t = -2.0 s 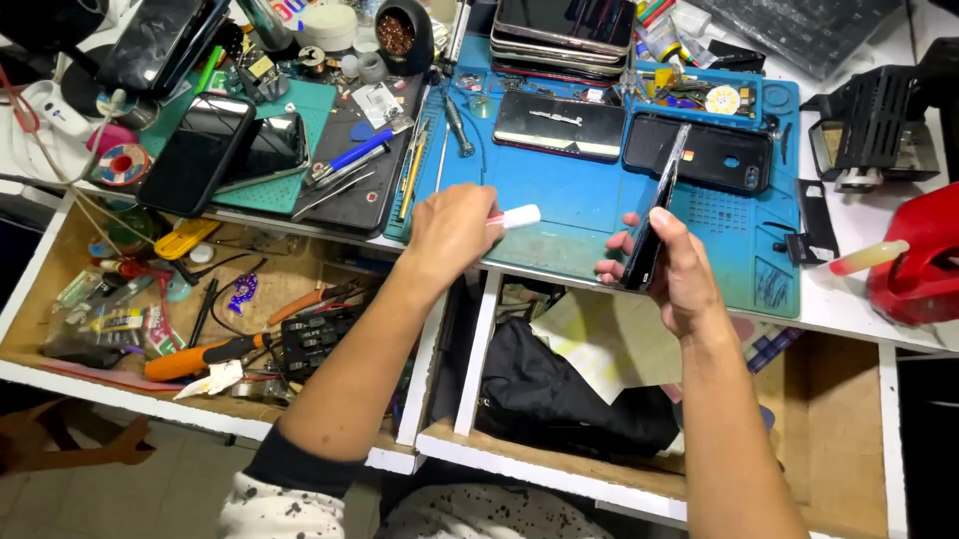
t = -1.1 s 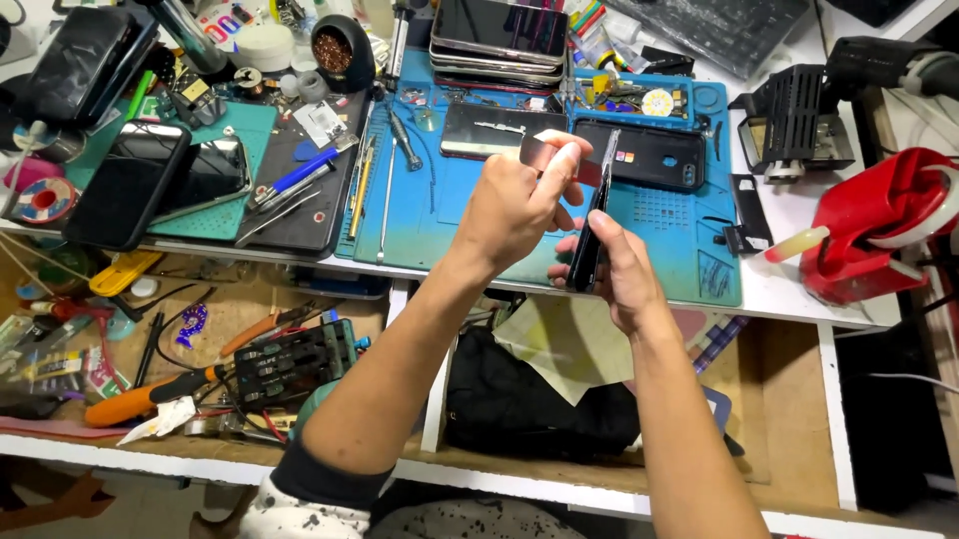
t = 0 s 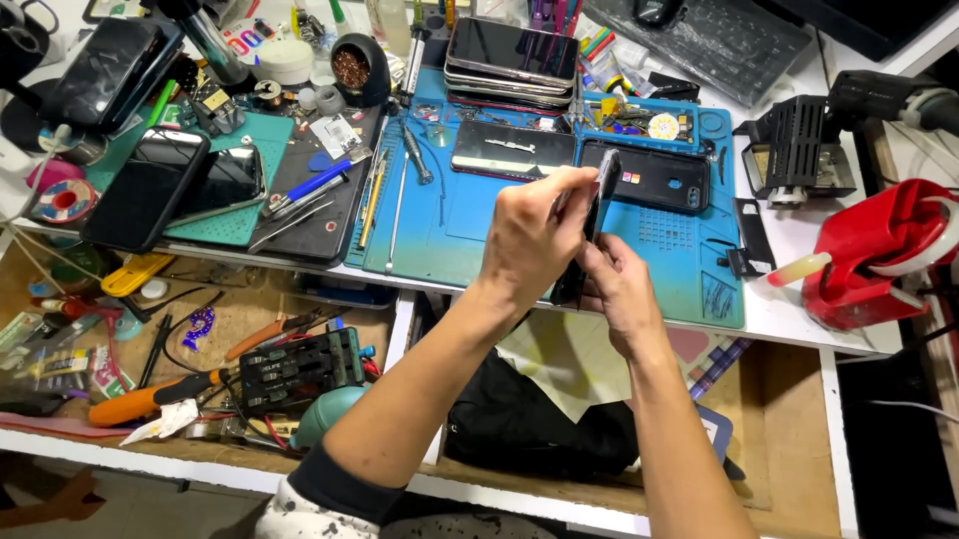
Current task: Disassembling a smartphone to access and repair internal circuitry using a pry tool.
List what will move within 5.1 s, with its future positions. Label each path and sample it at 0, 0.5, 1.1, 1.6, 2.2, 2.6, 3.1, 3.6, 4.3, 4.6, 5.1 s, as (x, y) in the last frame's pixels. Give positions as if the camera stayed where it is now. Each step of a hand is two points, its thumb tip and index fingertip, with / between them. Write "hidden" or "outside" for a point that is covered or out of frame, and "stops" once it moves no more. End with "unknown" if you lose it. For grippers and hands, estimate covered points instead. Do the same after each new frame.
flat metal pry tool with red and white label: (577, 195) (577, 207) (564, 204) (553, 201) (579, 196) (580, 188) (586, 199) (555, 187) (577, 185) stops
left hand: (587, 183)/(606, 181) (598, 189)/(608, 183) (589, 166)/(601, 155) (592, 195)/(597, 183) (604, 189)/(615, 184) (594, 176)/(607, 177) (599, 173)/(615, 178) (595, 183)/(595, 176) (599, 178)/(611, 175) stops

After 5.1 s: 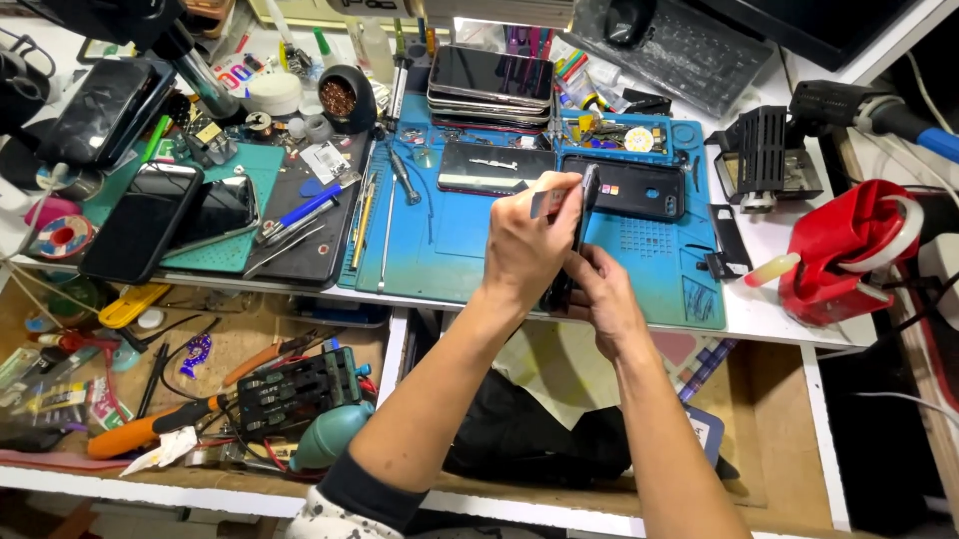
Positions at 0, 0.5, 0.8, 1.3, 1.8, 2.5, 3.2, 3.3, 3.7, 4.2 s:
flat metal pry tool with red and white label: (553, 202) (539, 206) (542, 211) (543, 212) (545, 208) (543, 212) (549, 231) (552, 227) (550, 229) (559, 227)
left hand: (576, 189)/(580, 186) (573, 185)/(572, 196) (570, 191)/(556, 226) (574, 195)/(569, 216) (573, 195)/(569, 215) (573, 194)/(568, 221) (573, 212)/(549, 241) (576, 212)/(550, 240) (570, 214)/(550, 242) (568, 203)/(559, 234)

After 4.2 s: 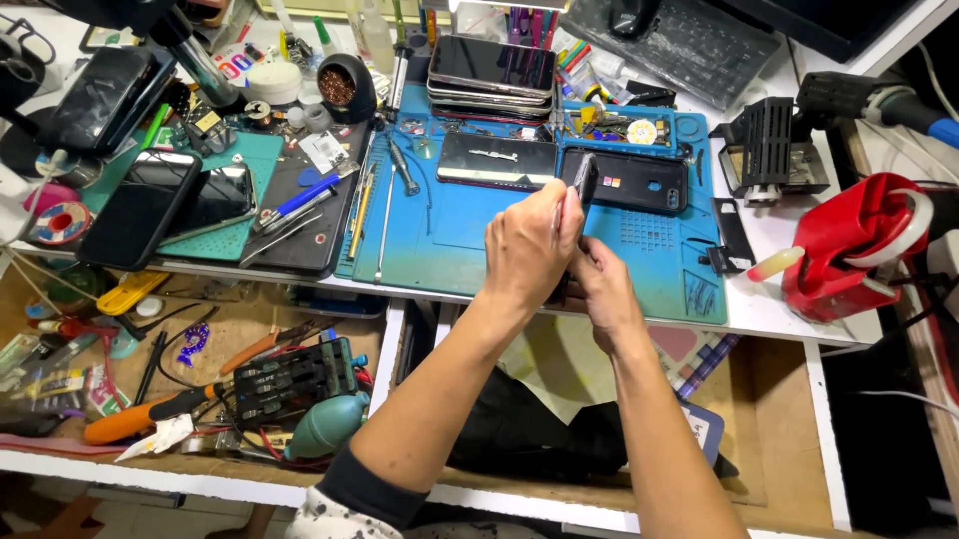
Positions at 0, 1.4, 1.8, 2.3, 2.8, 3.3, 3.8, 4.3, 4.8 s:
black smartphone: (577, 228) (578, 226) (578, 225) (571, 230) (574, 229) (575, 231) (547, 240) (530, 244) (534, 248)
flat metal pry tool with red and white label: (559, 216) (562, 195) (568, 184) (464, 146) (454, 235) stops
left hand: (569, 192)/(559, 224) (574, 173)/(561, 204) (576, 166)/(562, 195) (490, 129)/(493, 165) (463, 261)/(450, 261) (483, 243)/(457, 208) (560, 253)/(536, 185) (531, 235)/(524, 178) (537, 239)/(530, 184)
right hand: (561, 244)/(559, 239) (562, 243)/(559, 242) (566, 238)/(563, 239) (560, 241)/(560, 241) (567, 239)/(563, 241) (569, 238)/(563, 242) (546, 255)/(543, 237) (523, 263)/(541, 216) (540, 258)/(564, 202)

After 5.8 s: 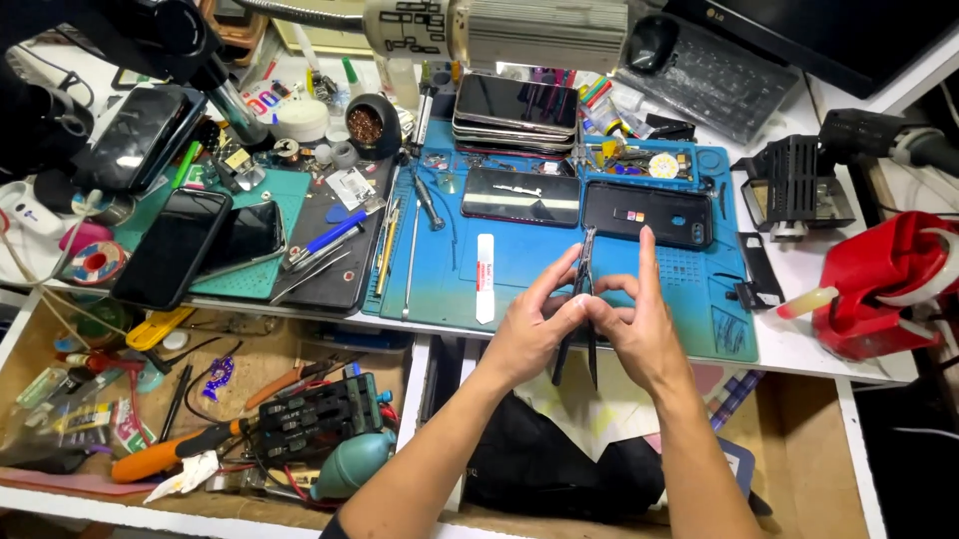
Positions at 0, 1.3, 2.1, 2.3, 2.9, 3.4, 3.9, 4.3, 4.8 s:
black smartphone: (581, 302) (599, 316) (601, 317) (600, 317) (575, 300) (597, 284) (632, 272) (598, 273) (595, 272)
flat metal pry tool with red and white label: (484, 277) (484, 277) (484, 277) (484, 277) (484, 277) (484, 277) (493, 270) (490, 244) (536, 225)
left hand: (585, 300)/(576, 243) (612, 327)/(604, 264) (612, 324)/(605, 265) (612, 326)/(606, 264) (585, 295)/(552, 239) (587, 270)/(537, 214) (488, 288)/(481, 236) (494, 266)/(483, 265) (571, 212)/(573, 217)
right hand: (587, 300)/(651, 232) (621, 299)/(654, 221) (620, 302)/(640, 221) (617, 304)/(638, 233) (575, 330)/(632, 240) (590, 302)/(647, 235) (639, 278)/(664, 244) (591, 292)/(663, 238) (593, 290)/(654, 245)

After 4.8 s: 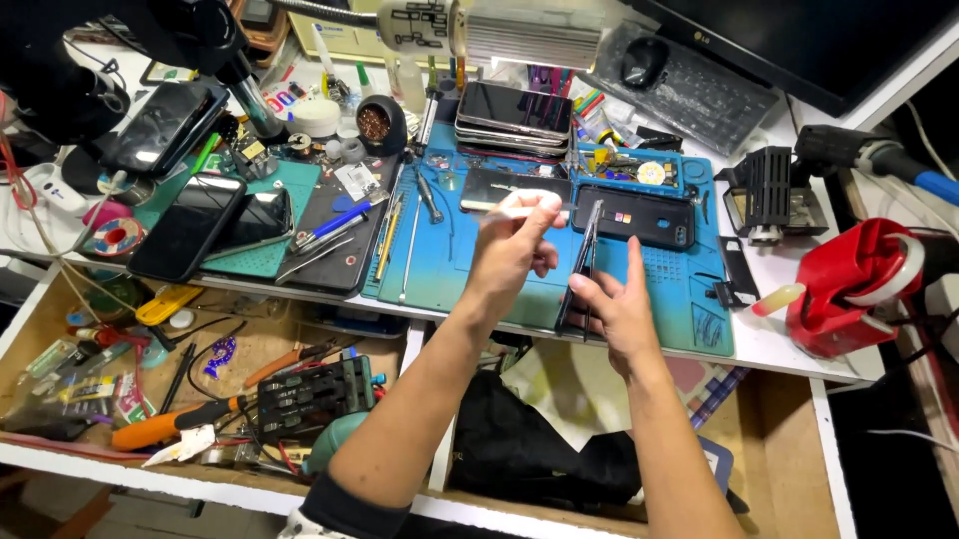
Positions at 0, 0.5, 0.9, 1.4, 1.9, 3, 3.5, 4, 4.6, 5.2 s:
black smartphone: (580, 266) (577, 271) (576, 269) (574, 272) (575, 270) (575, 274) (568, 278) stops
flat metal pry tool with red and white label: (523, 213) (536, 220) (546, 211) (553, 208) (558, 201) (567, 202) (546, 202) (543, 216) (554, 215) (541, 225)
left hand: (555, 201)/(558, 207) (560, 218)/(569, 208) (566, 218)/(575, 219) (569, 214)/(579, 222) (573, 214)/(582, 225) (580, 218)/(562, 242) (570, 222)/(573, 223) (565, 227)/(574, 227) (569, 214)/(581, 214) (555, 219)/(548, 254)
right hand: (577, 281)/(637, 244) (572, 286)/(636, 247) (570, 287)/(636, 245) (565, 288)/(634, 244) (563, 291)/(637, 246) (555, 287)/(625, 242) stops

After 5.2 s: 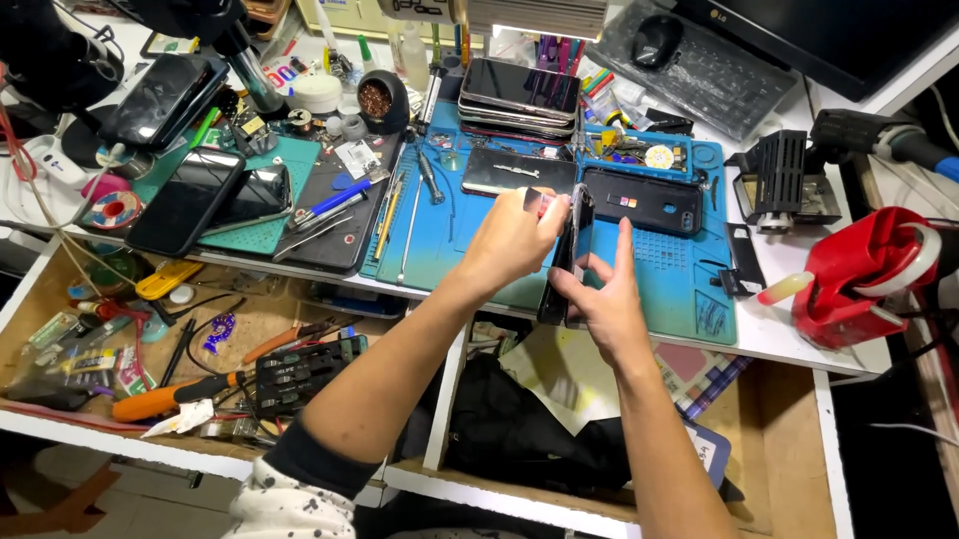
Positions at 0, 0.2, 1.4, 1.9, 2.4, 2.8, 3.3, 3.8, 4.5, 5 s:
black smartphone: (565, 256) (568, 255) (573, 255) (572, 254) (574, 252) (574, 253) (573, 255) (576, 263) (588, 249) (588, 248)
flat metal pry tool with red and white label: (544, 204) (551, 206) (566, 204) (553, 185) (569, 181) (557, 175) (548, 208) (508, 172) (511, 271) (537, 313)
left hand: (558, 198)/(550, 234) (561, 202)/(545, 231) (579, 192)/(553, 221) (568, 182)/(554, 219) (580, 178)/(556, 207) (576, 175)/(558, 204) (570, 200)/(553, 229) (534, 155)/(524, 184) (534, 239)/(552, 228) (589, 300)/(548, 292)
right hand: (553, 275)/(628, 230) (552, 274)/(629, 229) (555, 269)/(627, 228) (556, 268)/(624, 229) (557, 267)/(625, 229) (561, 268)/(626, 229) (554, 270)/(626, 229) (567, 270)/(631, 235) (586, 253)/(624, 224) (596, 254)/(629, 231)

